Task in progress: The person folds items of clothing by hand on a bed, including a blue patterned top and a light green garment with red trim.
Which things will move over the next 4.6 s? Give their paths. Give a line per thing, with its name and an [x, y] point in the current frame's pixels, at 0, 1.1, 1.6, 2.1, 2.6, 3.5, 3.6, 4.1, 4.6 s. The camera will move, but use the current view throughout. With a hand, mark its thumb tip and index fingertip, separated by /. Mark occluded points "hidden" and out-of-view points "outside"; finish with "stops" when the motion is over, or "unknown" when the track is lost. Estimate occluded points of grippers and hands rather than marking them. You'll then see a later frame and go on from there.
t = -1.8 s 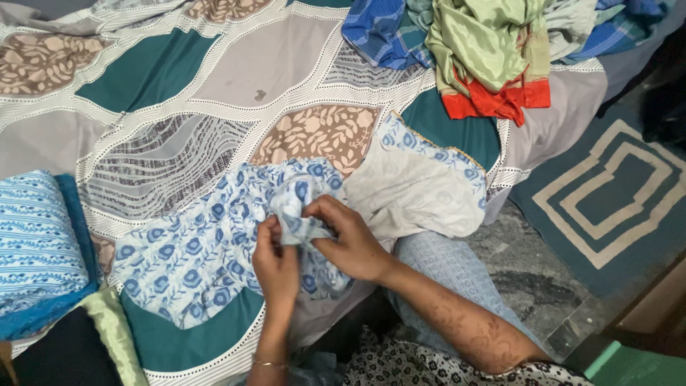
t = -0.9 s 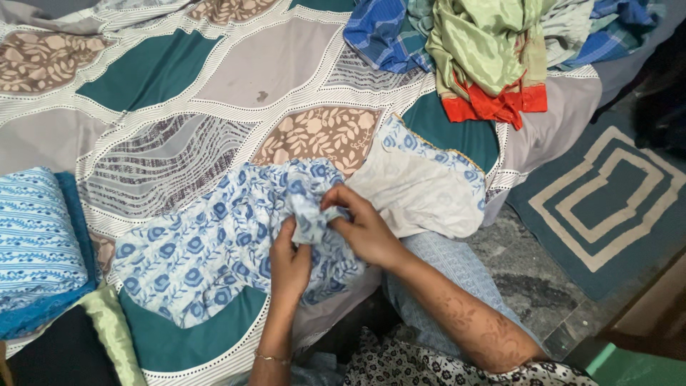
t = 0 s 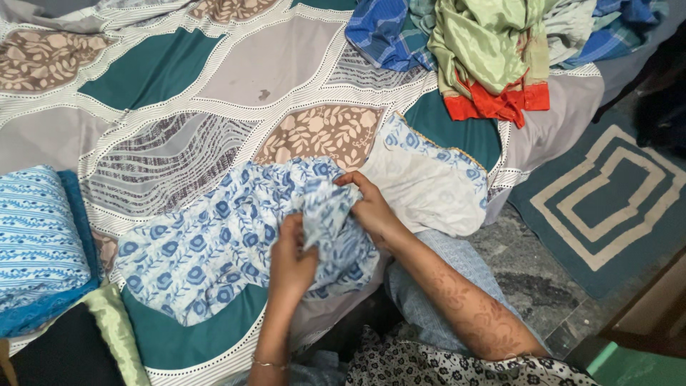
left hand: [311, 250]/[308, 224] [337, 254]/[323, 228] [279, 231]/[275, 217] [303, 229]/[298, 222] [332, 239]/[323, 231] [285, 225]/[285, 211] [288, 223]/[288, 210] [337, 240]/[315, 221] [293, 234]/[280, 214]
right hand: [341, 202]/[334, 185] [354, 207]/[341, 180] [325, 229]/[325, 206] [328, 215]/[324, 194] [342, 208]/[338, 179] [317, 226]/[312, 202] [322, 223]/[316, 200] [343, 202]/[339, 169] [318, 226]/[310, 199]

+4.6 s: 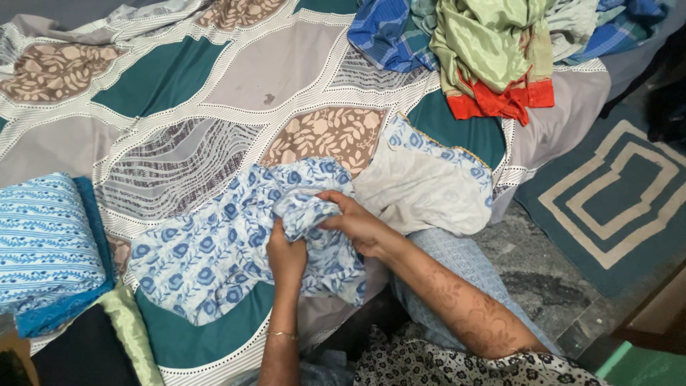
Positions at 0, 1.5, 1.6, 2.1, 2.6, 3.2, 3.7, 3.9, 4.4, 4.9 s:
blue and white floral top: [284, 218] [283, 218] [284, 219] [284, 221] [296, 209] [286, 216] stops
left hand: [298, 235]/[286, 215] [297, 235]/[289, 218] [298, 237]/[286, 218] [303, 248]/[292, 209] [265, 245]/[256, 225] [242, 249]/[207, 224] [327, 237]/[307, 216] [324, 239]/[303, 216] [305, 230]/[305, 218] [284, 221]/[286, 211]
right hand: [323, 226]/[315, 200] [325, 234]/[313, 228] [327, 239]/[316, 230] [337, 219]/[338, 214] [418, 136]/[413, 130] [377, 178]/[375, 165] [330, 211]/[322, 204] [322, 229]/[310, 210] [341, 210]/[329, 191] [320, 246]/[312, 245]

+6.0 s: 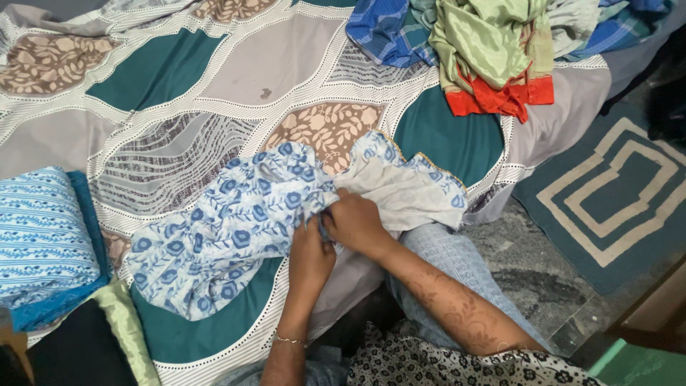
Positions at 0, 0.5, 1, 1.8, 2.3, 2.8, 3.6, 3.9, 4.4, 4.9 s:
blue and white floral top: [279, 209] [277, 211] [282, 211] [287, 207] [278, 228] [280, 236] [360, 186] [360, 191] [351, 195] [346, 194]
left hand: [322, 243]/[315, 215] [337, 243]/[325, 206] [303, 240]/[290, 203] [287, 223]/[282, 198] [313, 247]/[278, 207] [262, 267]/[242, 234] [198, 315]/[185, 261] [281, 221]/[283, 205] [299, 225]/[297, 215] [289, 227]/[276, 207]
right hand: [325, 221]/[332, 214] [344, 218]/[348, 213] [353, 209]/[339, 204] [464, 120]/[468, 114] [321, 208]/[313, 178] [311, 223]/[314, 209] [434, 177]/[431, 169] [381, 168]/[382, 156] [324, 252]/[311, 243] [319, 224]/[317, 217]

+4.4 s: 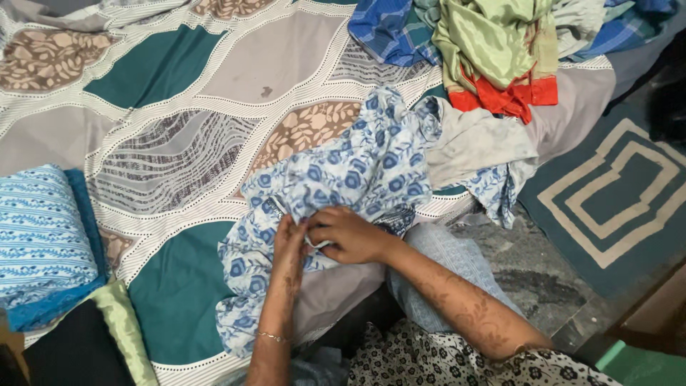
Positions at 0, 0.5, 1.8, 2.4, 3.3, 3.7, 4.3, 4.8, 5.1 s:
left hand: [302, 223]/[299, 214] [291, 225]/[279, 206] [287, 222]/[287, 210] [290, 228]/[291, 216] [361, 246]/[358, 226] [323, 235]/[320, 216] [220, 228]/[215, 225] [271, 226]/[269, 218] [313, 237]/[307, 236]
right hand: [327, 251]/[314, 241] [322, 222]/[320, 215] [341, 219]/[340, 210] [313, 242]/[300, 227] [337, 229]/[331, 219] [338, 222]/[333, 214] [445, 147]/[437, 142] [424, 175]/[432, 171] [516, 92]/[518, 100]

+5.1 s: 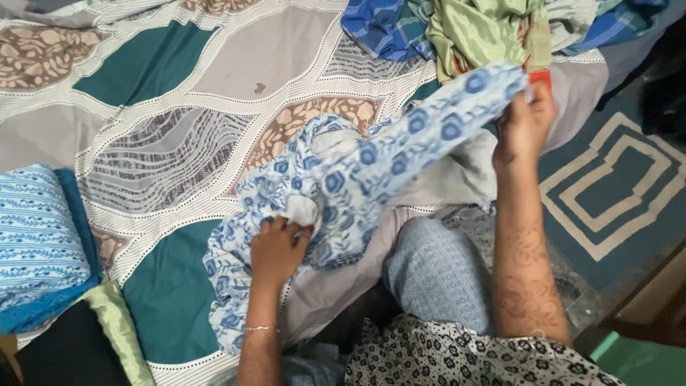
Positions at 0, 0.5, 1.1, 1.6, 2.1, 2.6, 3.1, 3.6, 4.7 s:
blue and white floral top: [348, 188] [347, 178] [324, 218] [326, 208] [326, 209] [327, 210] [327, 209] [333, 212] [327, 212]
left hand: [310, 233]/[303, 232] [204, 224]/[209, 216] [277, 220]/[258, 221] [319, 223]/[317, 226] [360, 256]/[354, 256] [313, 229]/[319, 216] [260, 213]/[267, 212] [284, 215]/[299, 210] [294, 217]/[290, 227]
right hand: [510, 87]/[512, 94] [506, 60]/[520, 54] [393, 163]/[391, 164] [334, 235]/[333, 230] [350, 238]/[349, 220] [340, 237]/[334, 210] [398, 165]/[394, 162] [416, 167]/[431, 166] [398, 188]/[394, 147]

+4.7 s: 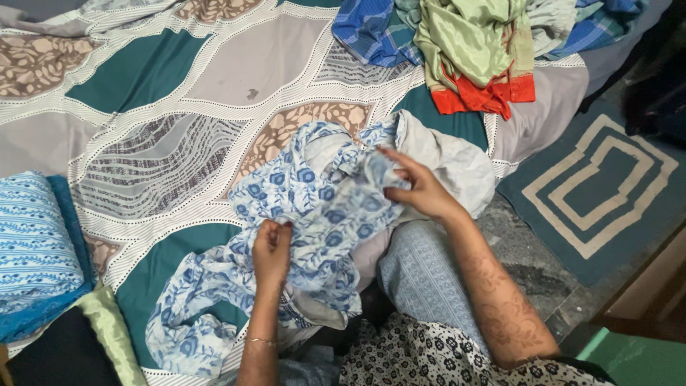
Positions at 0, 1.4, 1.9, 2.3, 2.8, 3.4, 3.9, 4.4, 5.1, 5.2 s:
blue and white floral top: [319, 220] [325, 219] [325, 220] [325, 221] [330, 224] [328, 225] [330, 220] [331, 219] [330, 205] [332, 202]
left hand: [287, 225]/[283, 236] [325, 259]/[322, 248] [326, 262]/[327, 256] [325, 258]/[316, 233] [306, 258]/[294, 243] [299, 255]/[288, 232] [267, 246]/[260, 225] [275, 260]/[264, 238] [288, 260]/[276, 241] [298, 251]/[284, 237]
right hand: [389, 194]/[384, 154] [338, 250]/[325, 219] [349, 267]/[338, 246] [355, 217]/[348, 205] [346, 237]/[345, 216] [363, 206]/[348, 198] [385, 197]/[375, 179] [413, 162]/[398, 146] [370, 184]/[363, 161] [366, 180]/[362, 158]

